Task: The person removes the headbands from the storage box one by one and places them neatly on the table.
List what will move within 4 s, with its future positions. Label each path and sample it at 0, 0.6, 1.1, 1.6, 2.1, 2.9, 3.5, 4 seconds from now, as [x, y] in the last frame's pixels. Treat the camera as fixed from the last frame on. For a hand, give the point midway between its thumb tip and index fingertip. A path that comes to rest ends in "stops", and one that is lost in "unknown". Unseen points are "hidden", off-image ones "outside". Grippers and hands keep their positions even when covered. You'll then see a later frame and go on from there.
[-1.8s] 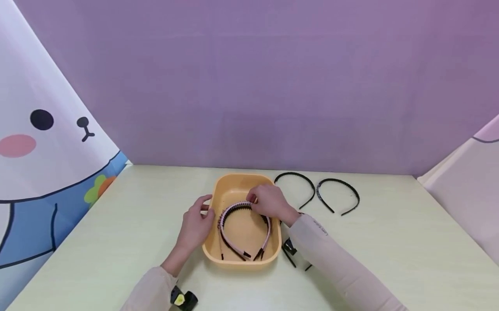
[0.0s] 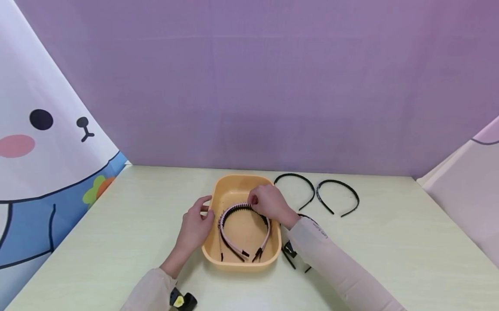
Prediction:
lilac headband with black tips: [246, 229] [246, 229] [245, 229] [247, 226] [245, 223] [249, 219] [260, 217] hidden
right hand: [250, 205] [250, 205] [249, 205] [249, 201] [248, 200] [255, 195] [264, 192] unknown

